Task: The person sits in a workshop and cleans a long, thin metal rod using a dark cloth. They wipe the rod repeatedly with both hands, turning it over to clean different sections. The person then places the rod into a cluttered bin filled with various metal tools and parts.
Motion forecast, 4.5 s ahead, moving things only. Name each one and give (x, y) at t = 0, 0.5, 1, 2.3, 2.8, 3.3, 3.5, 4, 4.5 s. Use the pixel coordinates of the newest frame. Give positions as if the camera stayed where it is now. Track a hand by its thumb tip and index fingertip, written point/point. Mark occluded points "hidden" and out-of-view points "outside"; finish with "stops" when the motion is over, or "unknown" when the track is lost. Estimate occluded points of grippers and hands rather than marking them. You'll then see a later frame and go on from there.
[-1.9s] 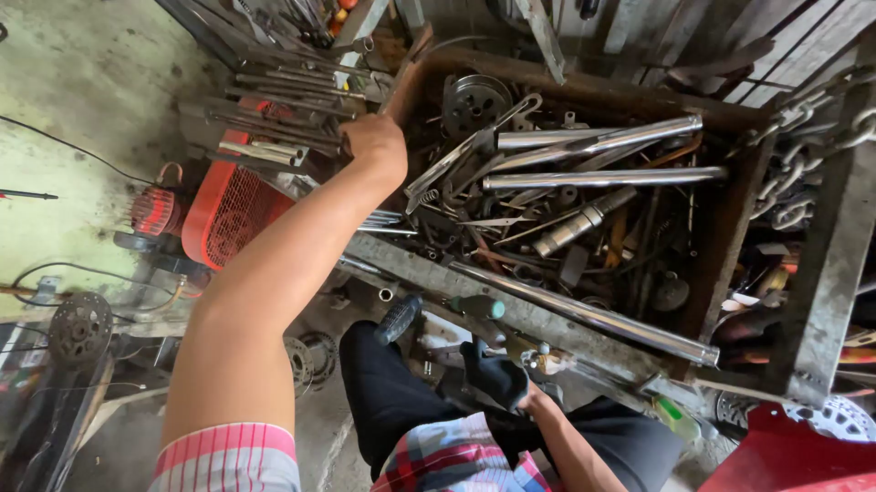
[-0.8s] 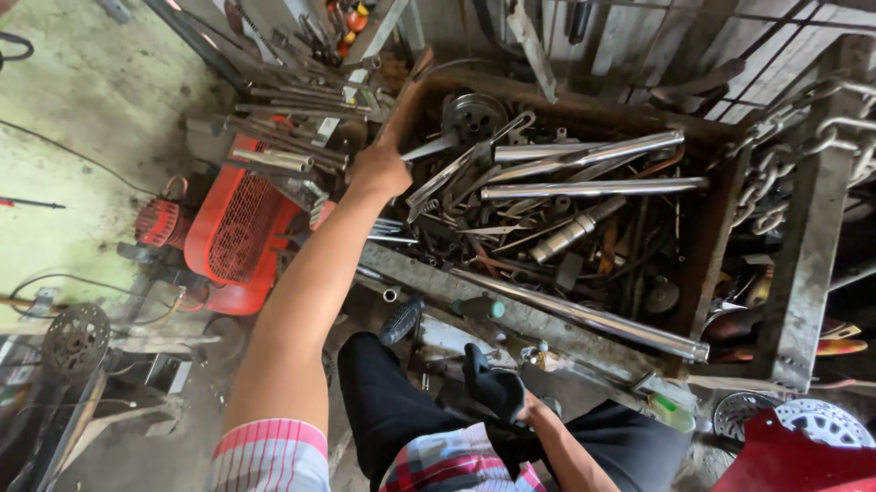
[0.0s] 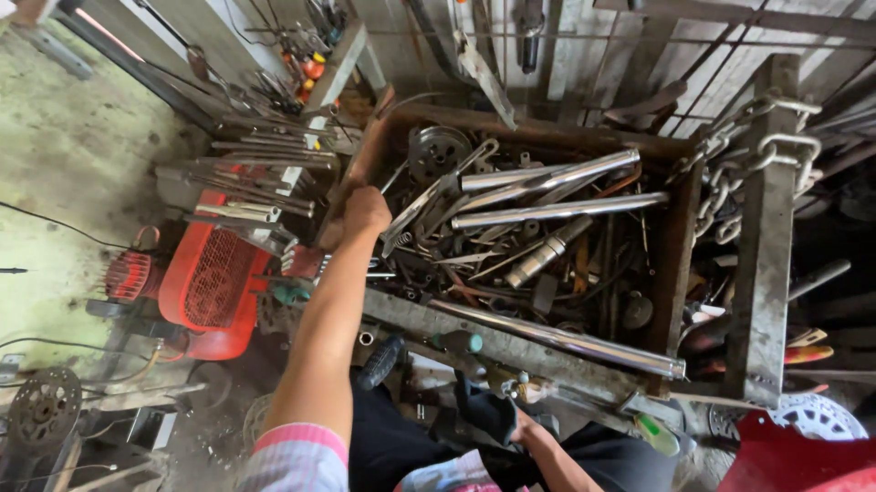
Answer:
long thin metal rod: (391, 179) (386, 161) hidden (404, 407) (434, 436) (433, 443) (433, 446) (443, 410) (432, 427)
dark cloth: (486, 410) (485, 408) (489, 413) (433, 410) (465, 397) (447, 430) (448, 438) (451, 434) (439, 423)
left hand: (378, 208)/(377, 206) (377, 204)/(363, 195) (483, 240)/(485, 239) (394, 443)/(409, 460) (440, 432)/(444, 439) (423, 446)/(414, 470) (417, 452)/(404, 474) (431, 445)/(429, 475) (429, 464)/(435, 466)
right hand: (480, 412)/(468, 402) (481, 425)/(470, 407) (484, 426)/(474, 421) (409, 428)/(410, 408) (467, 383)/(464, 379) (420, 434)/(420, 390) (409, 442)/(414, 397) (428, 442)/(432, 425) (417, 421)/(425, 380)

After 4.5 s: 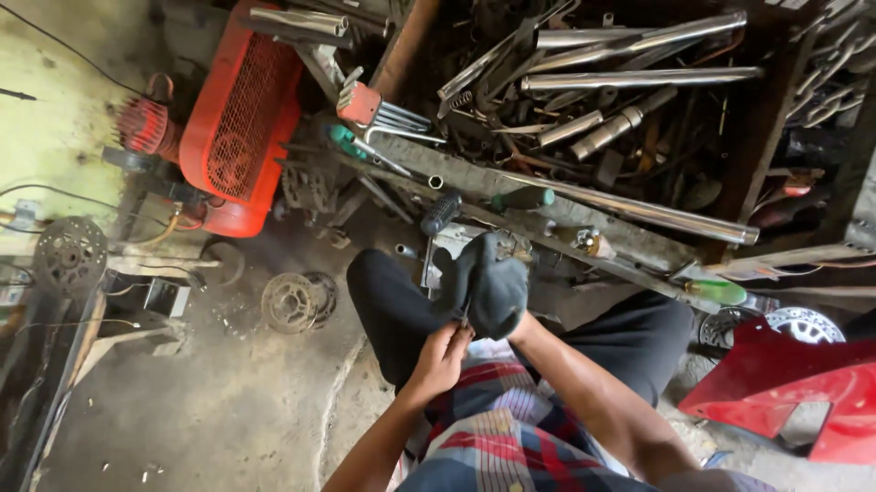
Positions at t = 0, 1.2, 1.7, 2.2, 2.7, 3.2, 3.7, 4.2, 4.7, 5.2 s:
long thin metal rod: (468, 303) (473, 336) (419, 328) (436, 335) (450, 317) (453, 317) (454, 310) (425, 305) (471, 291) (458, 294)
dark cloth: (490, 287) (504, 278) (503, 286) (489, 316) (486, 321) (481, 326) (484, 318) (473, 289) (504, 287) (517, 293)
left hand: (465, 335)/(469, 339) (467, 336)/(464, 359) (407, 335)/(406, 337) (411, 337)/(403, 336) (432, 301)/(417, 303) (465, 317)/(457, 309) (449, 305)/(436, 316) (423, 312)/(416, 304) (438, 303)/(445, 308) (456, 303)/(465, 303)
right hand: (466, 286)/(480, 246) (476, 300)/(480, 253) (506, 283)/(489, 264) (484, 343)/(474, 330) (483, 334)/(474, 324) (477, 331)/(471, 320) (481, 331)/(472, 325) (458, 307)/(461, 299) (494, 299)/(494, 287) (501, 297)/(510, 272)

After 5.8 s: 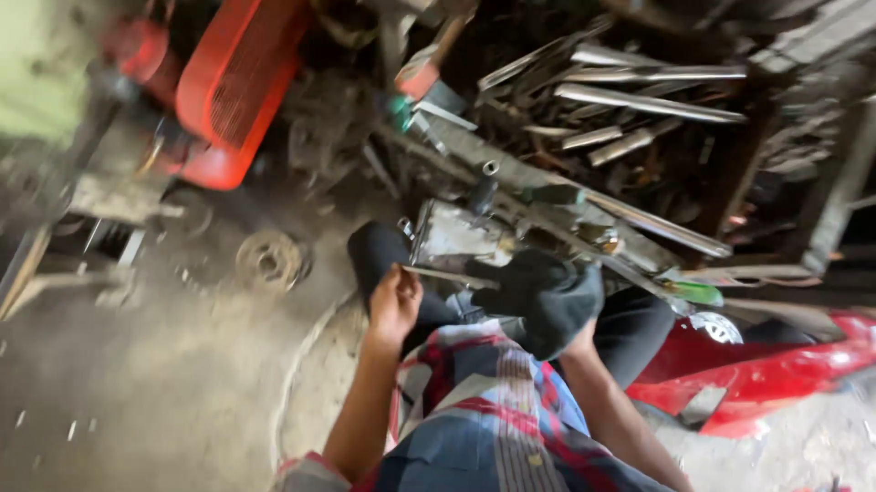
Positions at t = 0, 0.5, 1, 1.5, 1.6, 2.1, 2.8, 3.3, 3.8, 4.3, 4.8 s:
long thin metal rod: (448, 276) (458, 273) (477, 275) (468, 270) (470, 267) (495, 280) (486, 291) (465, 271) (479, 271) (481, 279) (508, 274)
dark cloth: (545, 299) (498, 284) (534, 291) (514, 277) (531, 283) (538, 292) (535, 306) (539, 300) (546, 306) (541, 306) (555, 301)
left hand: (396, 268)/(398, 277) (447, 273)/(447, 263) (449, 263)/(448, 257) (442, 257)/(439, 252) (429, 249)/(426, 246) (468, 260)/(457, 264) (468, 273)/(460, 274) (422, 242)/(413, 262) (433, 237)/(433, 240) (437, 245)/(436, 247) (486, 265)/(479, 259)
right hand: (546, 283)/(538, 268) (485, 300)/(486, 287) (508, 304)/(508, 295) (495, 295)/(495, 286) (505, 300)/(507, 290) (516, 301)/(518, 295) (520, 323)/(516, 311) (521, 317)/(521, 304) (524, 319)/(529, 313) (523, 322)/(521, 310) (531, 304)/(533, 301)

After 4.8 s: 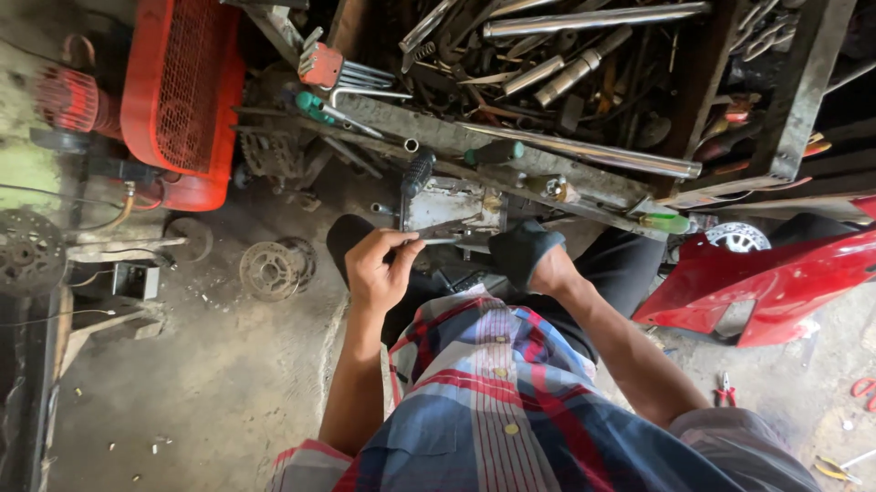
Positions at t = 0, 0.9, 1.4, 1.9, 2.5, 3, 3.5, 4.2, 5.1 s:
long thin metal rod: (445, 242) (449, 227) (481, 233) (431, 265) hidden hidden (415, 249) hidden (441, 239)
dark cloth: (521, 253) (485, 248) (501, 248) (534, 251) (479, 262) (483, 264) (472, 256) (445, 259) (494, 263)
left hand: (420, 238)/(411, 234) (448, 246)/(442, 225) (438, 274)/(446, 286) (375, 283)/(378, 293) (457, 273)/(445, 274) (449, 259)/(440, 253) (410, 243)/(403, 249) (417, 251)/(413, 250) (415, 225)/(416, 239)
right hand: (498, 262)/(499, 258) (466, 256)/(466, 242) (494, 245)/(497, 237) (526, 240)/(503, 225) (477, 286)/(463, 269) (484, 281)/(479, 270) (467, 278)/(465, 265) (457, 269)/(451, 255) (493, 274)/(494, 268)

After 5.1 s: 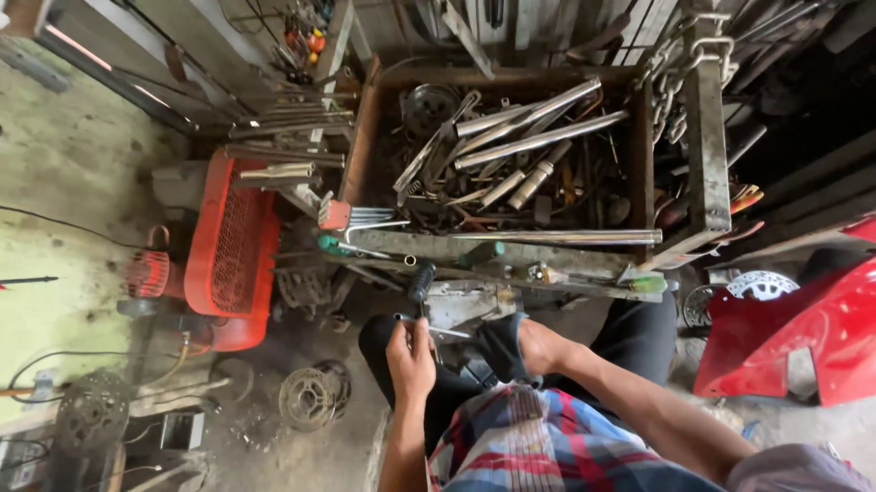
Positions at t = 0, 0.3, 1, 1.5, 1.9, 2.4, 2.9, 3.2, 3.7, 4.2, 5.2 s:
long thin metal rod: (449, 332) (456, 328) (434, 333) (447, 330) (427, 320) (435, 312) (437, 313) (445, 309) (456, 298) (509, 309) (507, 299)
dark cloth: (498, 347) (501, 346) (522, 350) (523, 341) (522, 337) (515, 347) (506, 348) (510, 350) (517, 342) (510, 321) (516, 304)
left hand: (424, 323)/(427, 336) (444, 324)/(448, 324) (456, 325)/(456, 319) (476, 333)/(477, 323) (451, 320)/(451, 316) (461, 321)/(460, 310) (464, 326)/(462, 320) (469, 330)/(466, 315) (472, 334)/(470, 317) (483, 360)/(483, 354) (478, 358)/(487, 369)
right hand: (499, 358)/(499, 352) (494, 359)/(494, 349) (517, 368)/(508, 350) (515, 354)/(517, 346) (512, 350)/(505, 338) (503, 361)/(502, 346) (501, 371)/(494, 354) (502, 372)/(494, 352) (508, 352)/(503, 336) (505, 323)/(499, 300) (512, 311)/(514, 294)

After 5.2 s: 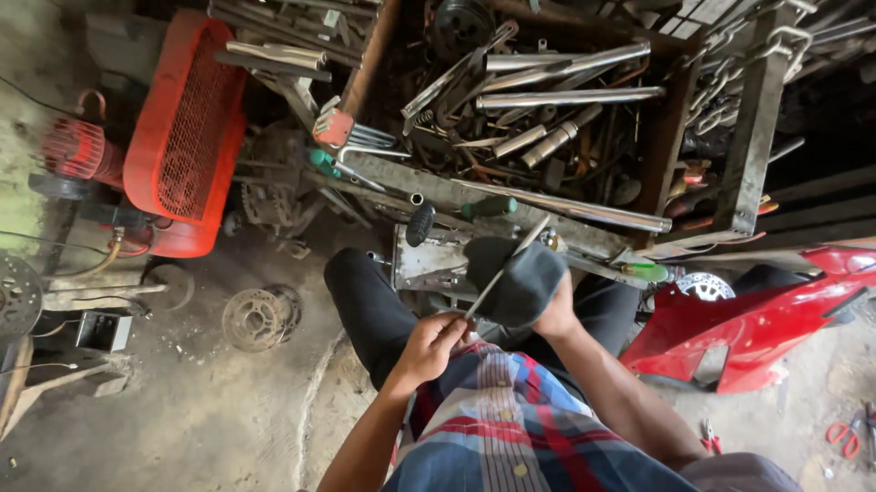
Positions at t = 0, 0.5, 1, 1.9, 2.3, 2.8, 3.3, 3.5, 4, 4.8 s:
long thin metal rod: (505, 271) (493, 288) (423, 291) (410, 286) (411, 288) (417, 288) (416, 296) (418, 295) (432, 291) (455, 299)
dark cloth: (517, 280) (543, 272) (524, 290) (515, 289) (509, 300) (515, 295) (503, 307) (504, 303) (508, 312) (498, 307)
left hand: (464, 326)/(470, 337) (438, 330)/(447, 346) (352, 303)/(362, 303) (328, 288)/(344, 281) (324, 286)/(343, 280) (345, 286)/(357, 280) (343, 284)/(358, 282) (341, 285)/(357, 282) (370, 289)/(379, 288) (420, 286)/(424, 284)
right hand: (512, 286)/(517, 268) (537, 279)/(549, 251) (503, 278)/(489, 274) (496, 301)/(501, 289) (503, 302)/(503, 288) (500, 301)/(500, 288) (495, 323)/(492, 302) (494, 316)/(493, 299) (516, 282)/(503, 282) (490, 319)/(482, 307)

